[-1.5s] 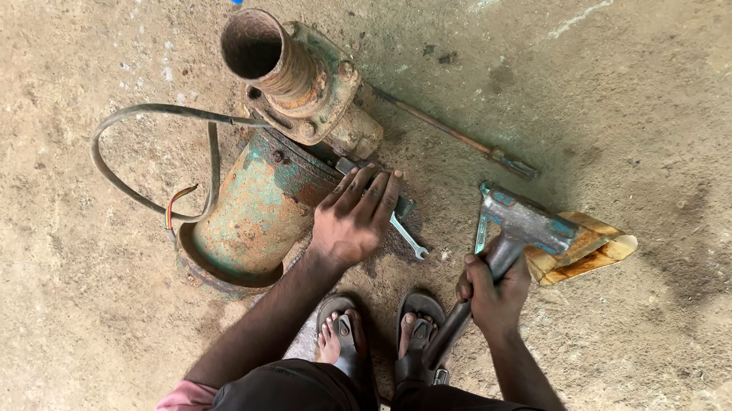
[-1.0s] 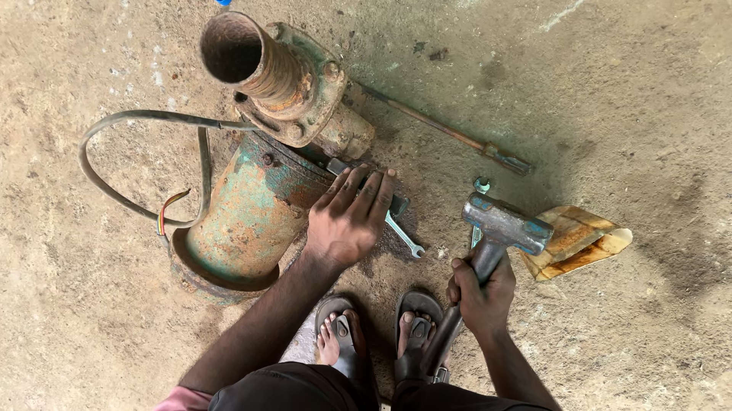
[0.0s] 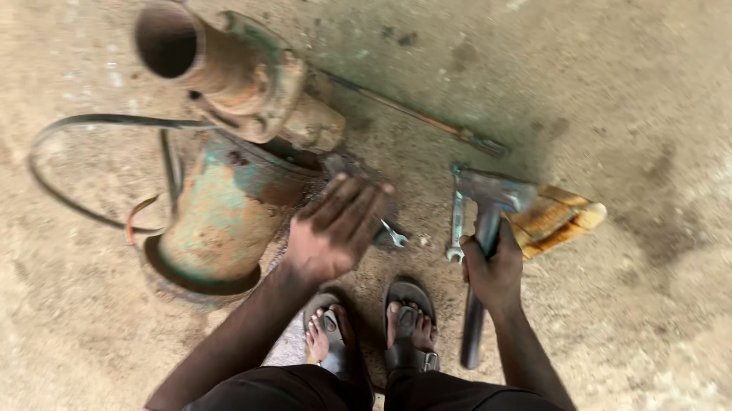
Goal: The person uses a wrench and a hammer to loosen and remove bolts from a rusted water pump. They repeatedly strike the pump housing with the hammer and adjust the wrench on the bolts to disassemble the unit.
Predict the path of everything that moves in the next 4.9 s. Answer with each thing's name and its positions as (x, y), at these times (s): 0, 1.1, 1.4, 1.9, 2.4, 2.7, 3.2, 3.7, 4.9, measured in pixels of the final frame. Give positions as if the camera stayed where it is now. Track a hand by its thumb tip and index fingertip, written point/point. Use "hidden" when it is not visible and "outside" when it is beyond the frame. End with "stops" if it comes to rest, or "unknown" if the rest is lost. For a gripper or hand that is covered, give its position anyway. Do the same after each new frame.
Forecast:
sledge hammer with metal handle: (487, 228) (428, 256) stops
flat steel chisel: (360, 203) (382, 274) stops
large open-end wrench: (457, 215) (459, 210) (455, 207) (318, 158) (247, 141) (213, 150) (316, 182) (352, 181) (315, 153)
rusted water pump: (242, 162) (247, 169) (253, 161) (258, 162) (256, 161) (260, 161) (260, 161) (258, 159) (266, 155)
left hand: (374, 196)/(386, 186) (239, 204)/(241, 190) (217, 163)/(202, 141) (230, 161)/(217, 141) (234, 160)/(220, 142) (236, 160)/(223, 142) (236, 158)/(224, 141) (235, 160)/(219, 141) (247, 153)/(232, 138)
right hand: (468, 242)/(476, 236) (453, 253)/(467, 227) (465, 240)/(475, 232) (366, 132)/(369, 122) (280, 125)/(286, 98) (236, 111)/(223, 75) (380, 180)/(388, 177) (392, 180)/(404, 194) (377, 131)/(367, 125)

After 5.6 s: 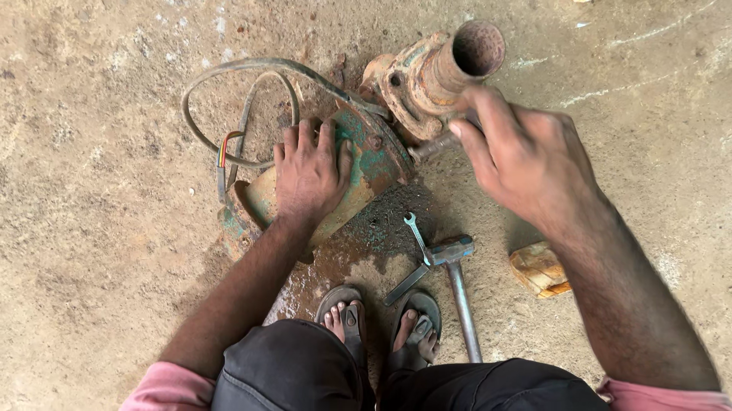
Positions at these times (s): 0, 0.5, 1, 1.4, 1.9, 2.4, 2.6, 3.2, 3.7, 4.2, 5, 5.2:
large open-end wrench: (440, 143) (446, 147) (450, 181) (430, 187) (470, 196) (438, 150) (441, 163) (448, 193) (439, 194) (424, 188) (456, 170) (433, 159)
right hand: (463, 120)/(467, 113) (469, 134)/(479, 133) (471, 201)/(479, 205) (450, 209)/(438, 196) (487, 213)/(486, 212) (457, 141)/(466, 148) (428, 134)/(430, 131) (476, 223)/(471, 199) (480, 221)/(474, 210) (421, 185)/(427, 188) (496, 176)/(494, 187) (476, 158)/(472, 158)

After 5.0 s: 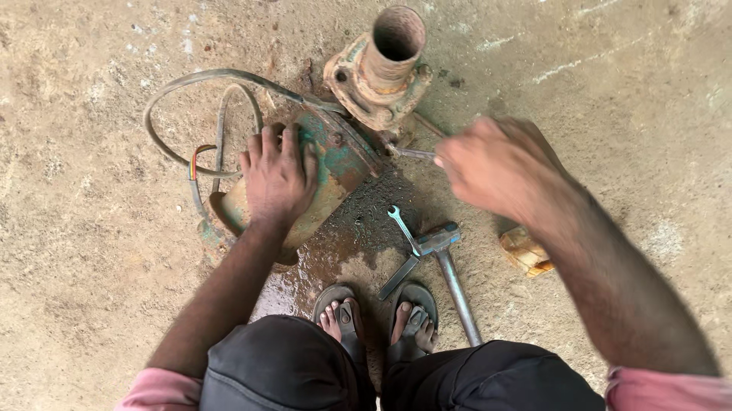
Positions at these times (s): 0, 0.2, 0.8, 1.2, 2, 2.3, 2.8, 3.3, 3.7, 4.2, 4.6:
large open-end wrench: (426, 156) (398, 149) (418, 171) (411, 185) (431, 182) (389, 144) hidden hidden hidden (402, 168) (409, 181)
right hand: (464, 158)/(466, 169) (439, 142)/(436, 142) (442, 185)/(434, 176) (421, 198)/(417, 178) (448, 194)/(440, 183) (445, 135)/(440, 138) (393, 134)/(390, 124) (365, 124)/(368, 111) (416, 143)/(409, 138) (433, 182)/(426, 171) (415, 175)/(408, 162)

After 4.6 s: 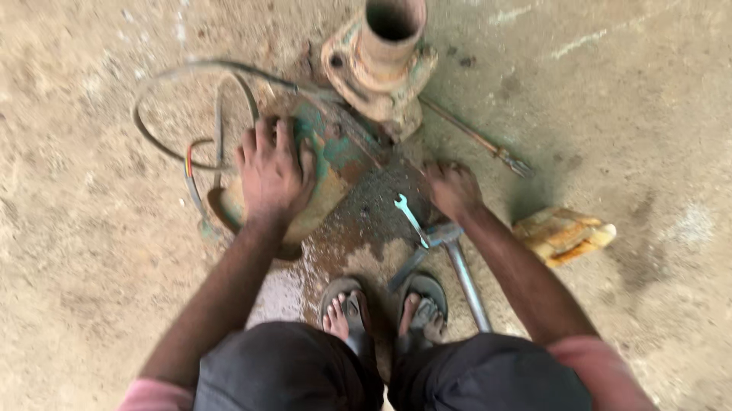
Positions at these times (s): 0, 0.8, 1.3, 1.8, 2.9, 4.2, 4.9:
large open-end wrench: (416, 169) (386, 138) (421, 171) (416, 174) hidden (431, 165) (390, 136)
right hand: (422, 162)/(415, 149) (430, 112)/(430, 108) (436, 183)/(438, 167) (425, 209)/(422, 191) (393, 124)/(400, 109) (478, 181)/(468, 171) (419, 107)/(421, 104)

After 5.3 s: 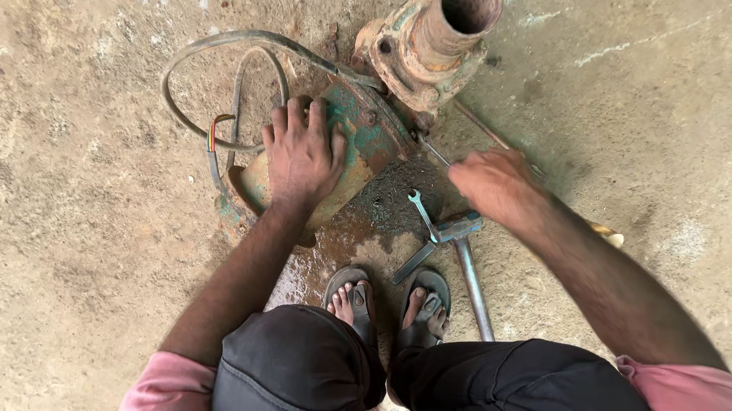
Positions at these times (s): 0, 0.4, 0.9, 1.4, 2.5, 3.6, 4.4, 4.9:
large open-end wrench: (443, 159) (454, 145) (428, 132) (437, 153) (438, 130) (435, 147) (423, 166) (453, 170)
right hand: (482, 189)/(479, 194) (510, 171)/(494, 158) (474, 125)/(477, 130) (483, 181)/(465, 158) (498, 140)/(498, 135) (477, 166)/(473, 170) (438, 208)/(446, 203) (495, 178)/(488, 177)

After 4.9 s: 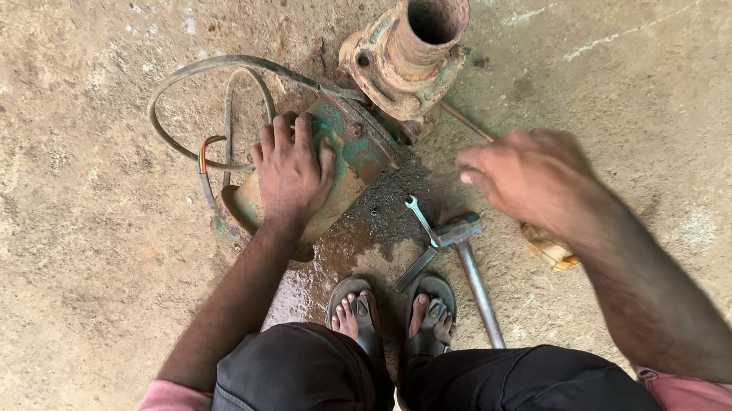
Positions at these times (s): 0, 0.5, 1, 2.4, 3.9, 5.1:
large open-end wrench: (446, 174) (425, 135) (432, 165) (430, 161) (416, 138) (455, 149)
right hand: (488, 179)/(482, 178) (447, 132)/(447, 130) (481, 195)/(476, 194) (487, 193)/(486, 195) (467, 119)/(468, 133) (504, 159)/(488, 154)

